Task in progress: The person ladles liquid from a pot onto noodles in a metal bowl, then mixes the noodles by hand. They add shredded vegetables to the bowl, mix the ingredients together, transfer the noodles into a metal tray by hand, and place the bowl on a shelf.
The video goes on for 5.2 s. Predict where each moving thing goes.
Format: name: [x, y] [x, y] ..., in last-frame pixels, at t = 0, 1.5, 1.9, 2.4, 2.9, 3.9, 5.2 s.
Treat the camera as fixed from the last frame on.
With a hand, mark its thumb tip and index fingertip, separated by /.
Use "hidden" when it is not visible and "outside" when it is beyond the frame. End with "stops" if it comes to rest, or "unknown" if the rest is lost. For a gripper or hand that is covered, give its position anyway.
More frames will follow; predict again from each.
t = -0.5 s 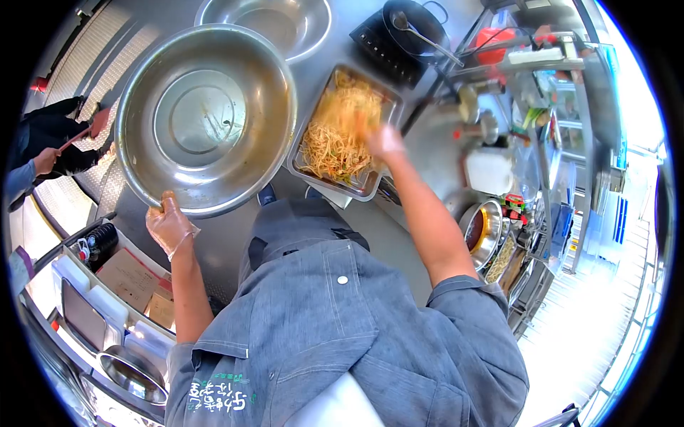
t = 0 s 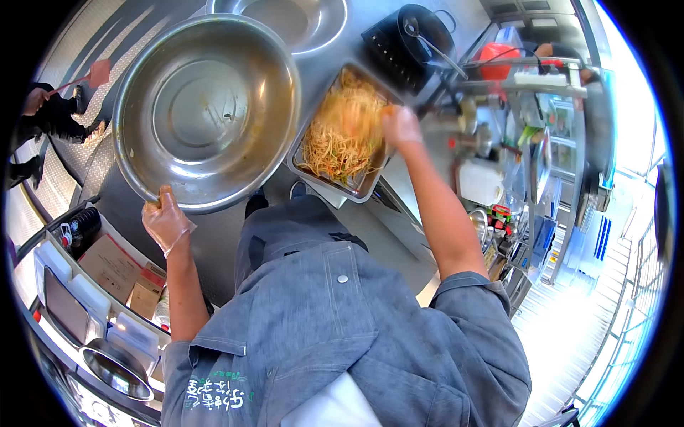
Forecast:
large oily steel mixing bowl: [206, 112] outside outside outside [130, 400] [246, 408] hidden
left hand: [165, 186]/[170, 195] [287, 406]/[285, 402] outside/[193, 424] [149, 408]/[148, 402] [137, 386]/[134, 382] [277, 196]/[279, 194] [419, 172]/[412, 163]
right hand: [381, 116]/[381, 114] [406, 237]/[411, 227] [359, 293]/[364, 284] [394, 304]/[385, 304] [441, 253]/[439, 251] [382, 177]/[385, 165] [483, 185]/[448, 163]

